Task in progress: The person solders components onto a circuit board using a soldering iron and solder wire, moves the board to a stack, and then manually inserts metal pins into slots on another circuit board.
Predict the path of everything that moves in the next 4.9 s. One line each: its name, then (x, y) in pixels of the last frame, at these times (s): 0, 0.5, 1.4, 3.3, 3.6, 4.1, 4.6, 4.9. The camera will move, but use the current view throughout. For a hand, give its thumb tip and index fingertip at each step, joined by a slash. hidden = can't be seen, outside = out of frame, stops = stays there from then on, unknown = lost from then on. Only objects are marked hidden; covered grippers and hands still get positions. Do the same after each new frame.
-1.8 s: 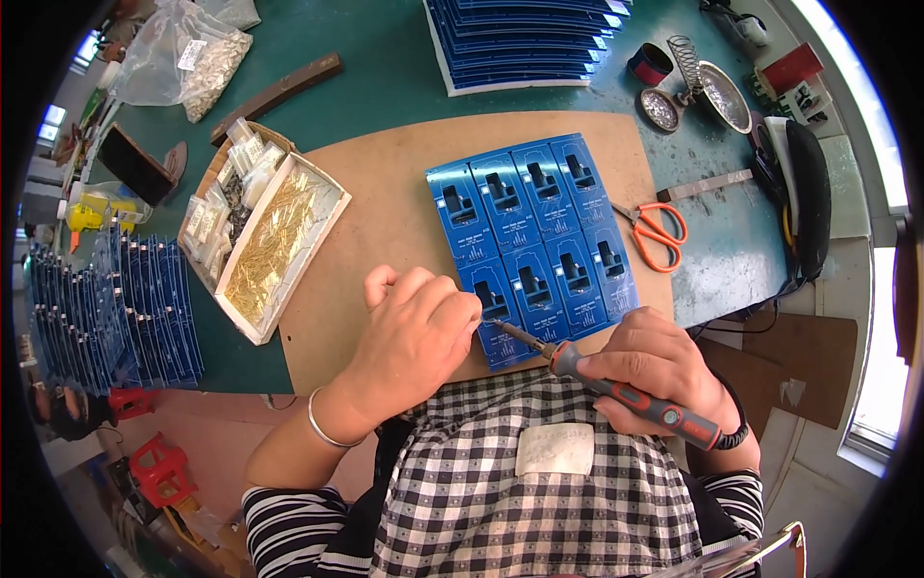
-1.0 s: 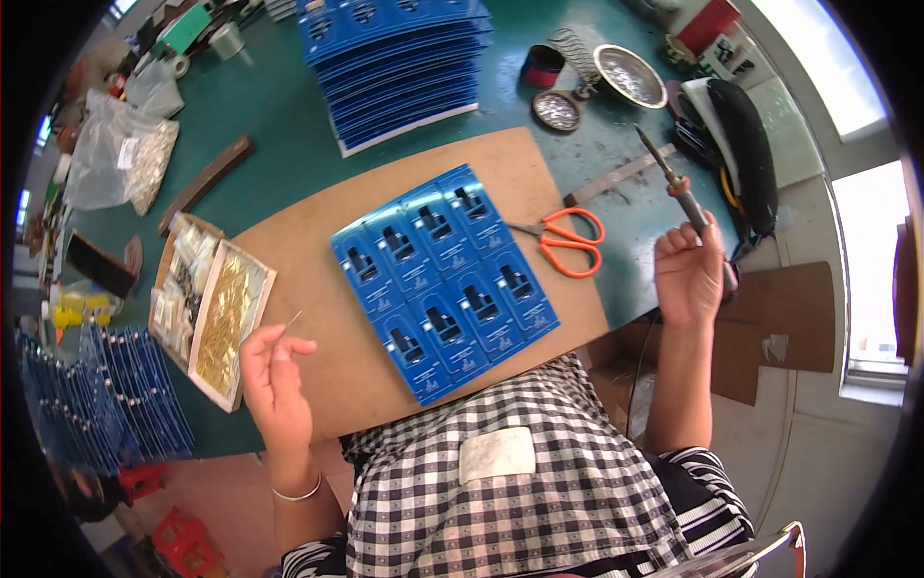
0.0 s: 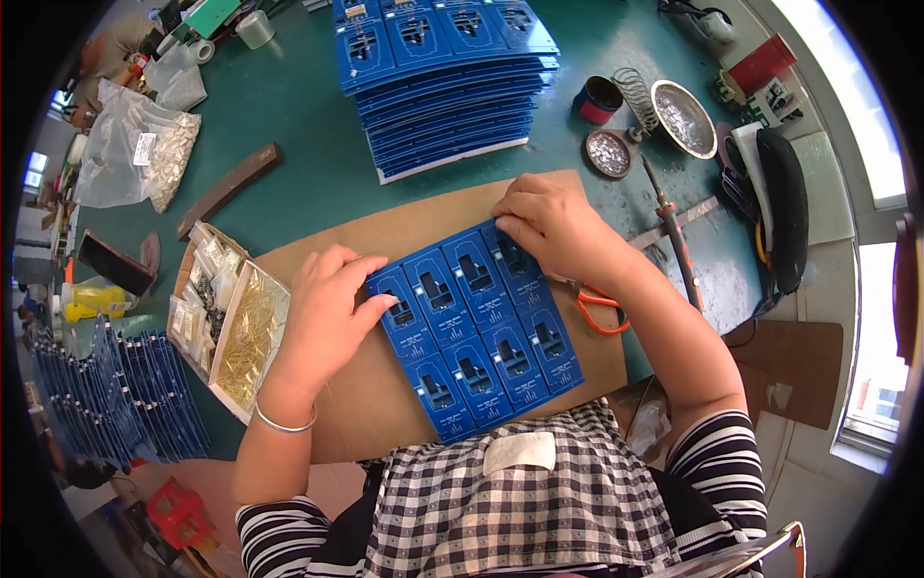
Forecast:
thin solder wire: hidden hidden (333, 390) hidden hidden hidden (412, 379) (348, 335)
blue circuit board panel: (474, 329) (472, 347) (470, 347) (459, 331) (466, 319) (469, 330) (471, 332) (419, 267)
left hand: (384, 300)/(377, 262) (387, 318)/(389, 281) (384, 306)/(382, 274) (419, 419)/(405, 385) (426, 416)/(412, 385) (428, 430)/(416, 397) (431, 439)/(417, 403) (388, 408)/(358, 377)
right hand: (508, 220)/(503, 206) (534, 264)/(529, 249) (569, 419)/(557, 380) (527, 382)/(524, 334) (438, 245)/(454, 218) (438, 251)/(457, 227) (440, 237)/(459, 220) (595, 137)/(591, 83)

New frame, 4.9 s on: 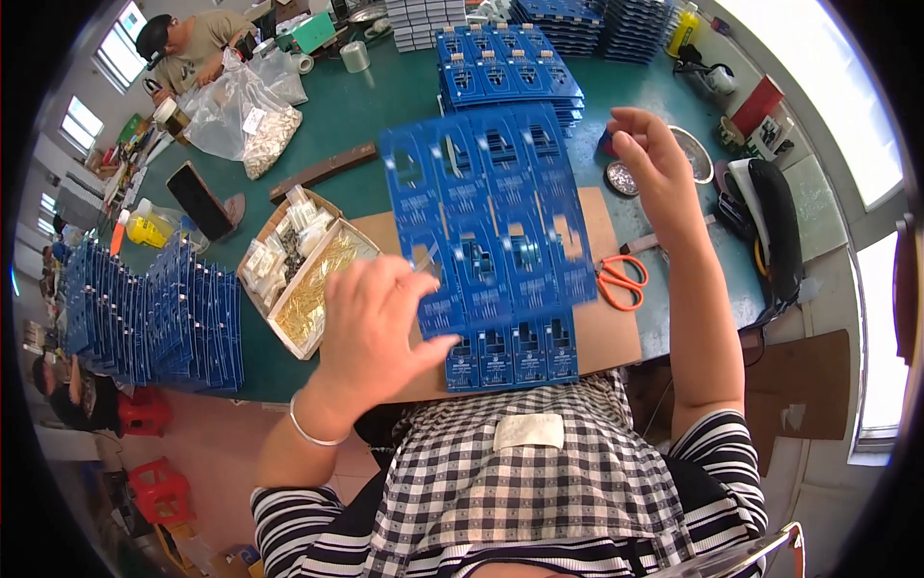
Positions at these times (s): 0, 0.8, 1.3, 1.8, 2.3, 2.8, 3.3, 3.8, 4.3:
thin solder wire: (427, 257) hidden hidden hidden hidden hidden (219, 387) (182, 388) (143, 387)
blue circuit board panel: (488, 214) (539, 250) (497, 13) (500, 47) (504, 54) (486, 51) stops
blue circuit board panel: hidden hidden hidden hidden hidden (170, 292) (176, 281) (174, 299) (94, 289)
left hand: (441, 335)/(431, 284) (422, 243)/(448, 242) (441, 40)/(425, 33) (459, 65)/(441, 54) (458, 74)/(443, 64) (369, 93)/(361, 75) (180, 277)/(156, 275) (167, 274)/(166, 281) (73, 307)/(72, 296)
right hand: (600, 138)/(600, 111) (596, 169)/(597, 160) (584, 32)/(570, 37) (566, 58)/(562, 58) (569, 64)/(565, 64) (572, 74)/(566, 60) (568, 85)/(561, 73) (537, 160)/(528, 152) (521, 197)/(516, 192)

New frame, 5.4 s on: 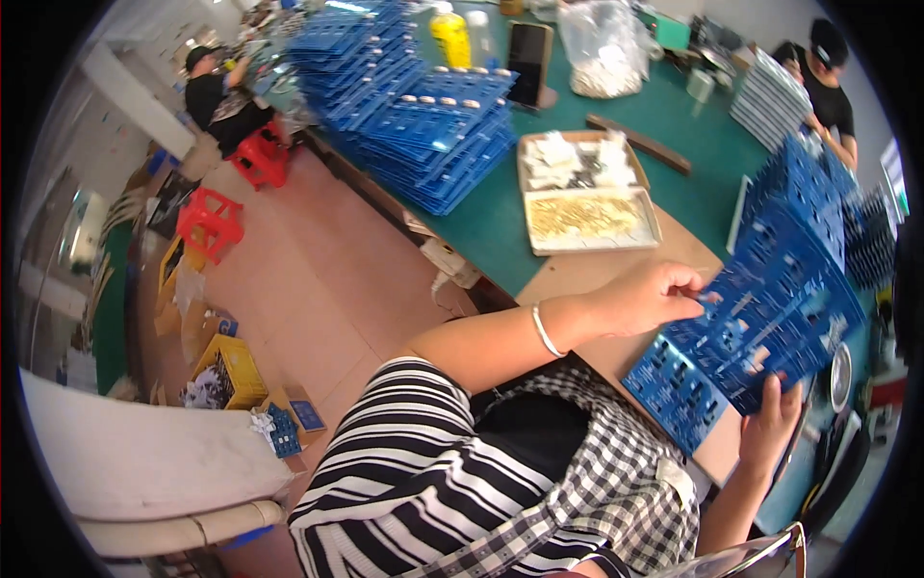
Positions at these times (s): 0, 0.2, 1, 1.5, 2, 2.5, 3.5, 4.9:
blue circuit board panel: (765, 318) (734, 296) (695, 349) (692, 351) (682, 371) (687, 380) (674, 363) (677, 352)
left hand: (693, 309)/(704, 283) (684, 301)/(694, 270) (644, 343)/(668, 306) (645, 351)/(658, 307) (617, 385)/(639, 333) (619, 391)/(647, 339) (578, 405)/(618, 333) (584, 394)/(621, 339)
right hand: (774, 372)/(775, 353) (760, 347)/(776, 327) (701, 401)/(734, 381) (697, 409)/(732, 391) (699, 423)/(721, 402) (704, 439)/(728, 419) (670, 463)/(695, 439) (676, 454)/(705, 421)

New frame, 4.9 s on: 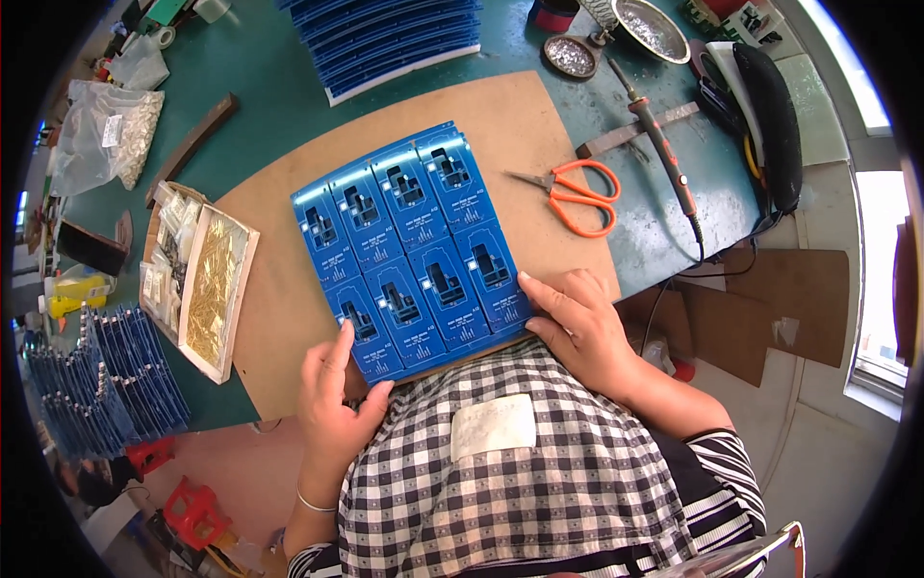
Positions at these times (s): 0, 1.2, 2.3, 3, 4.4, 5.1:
blue circuit board panel: (409, 257) (413, 260) (365, 273) stops
small bunch of brass pins: hidden hidden hidden (210, 299) (272, 312) (356, 277)
left hand: (387, 388)/(347, 324) (370, 376)/(337, 316) (352, 349)/(345, 312) (210, 316)/(205, 296) (266, 303)/(271, 280) (354, 284)/(345, 240)
right hand: (532, 326)/(520, 275) (528, 303)/(515, 266) (449, 280)/(414, 225) (439, 255)/(431, 252) (428, 181)/(400, 147) (364, 270)/(358, 262)

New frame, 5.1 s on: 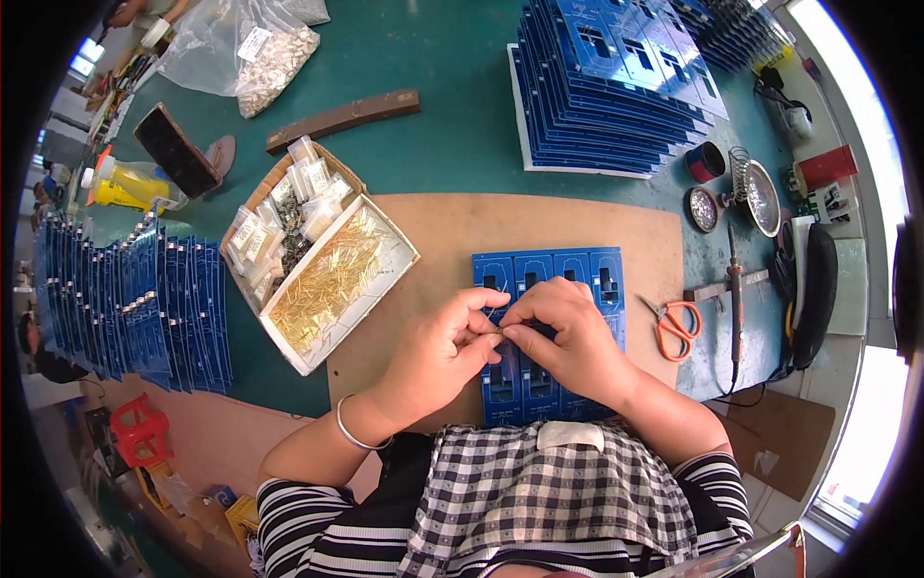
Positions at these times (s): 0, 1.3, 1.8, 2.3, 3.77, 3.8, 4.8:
thin solder wire: (491, 311) (457, 275) (456, 279) (452, 276) (493, 302) (495, 301) (461, 278)
small bunch of brass pins: (498, 335) (479, 319) (483, 328) (481, 321) (503, 332) (504, 331) (483, 320)
left hand: (493, 339)/(501, 299) (470, 324)/(476, 309) (474, 331)/(482, 317) (469, 327)/(478, 313) (499, 342)/(502, 298) (499, 343)/(502, 299) (473, 326)/(480, 311)
right hand: (512, 334)/(510, 326) (522, 292)/(530, 290) (523, 295)/(531, 293) (521, 298)/(525, 294) (512, 326)/(514, 322) (517, 325)/(518, 320) (555, 288)/(558, 282)

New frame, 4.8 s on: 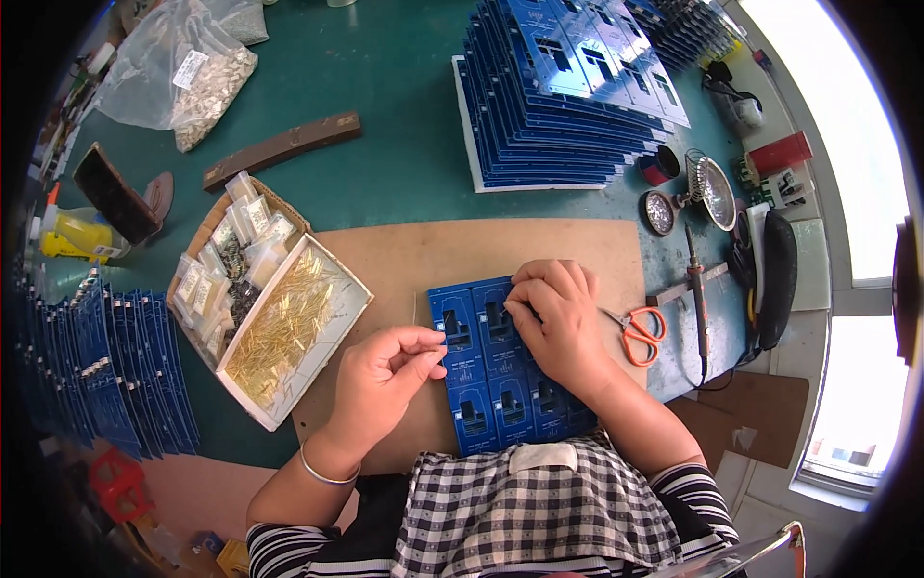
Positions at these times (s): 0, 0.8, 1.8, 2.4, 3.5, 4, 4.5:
thin solder wire: (414, 308) (431, 311) (448, 330) (450, 323) (452, 314) (455, 315) (439, 318)
small bunch of brass pins: (442, 348) (453, 354) (468, 373) (472, 370) (478, 360) (480, 361) (466, 365)
left hand: (433, 356)/(437, 339) (448, 360)/(450, 337) (460, 375)/(464, 370) (469, 375)/(469, 365) (475, 367)/(475, 352) (476, 367)/(475, 355) (464, 369)/(460, 358)
right hand: (511, 307)/(514, 301) (512, 318)/(511, 308) (560, 312)/(566, 305) (550, 311)/(553, 305) (559, 320)/(546, 298) (536, 341)/(541, 289) (533, 347)/(544, 286)

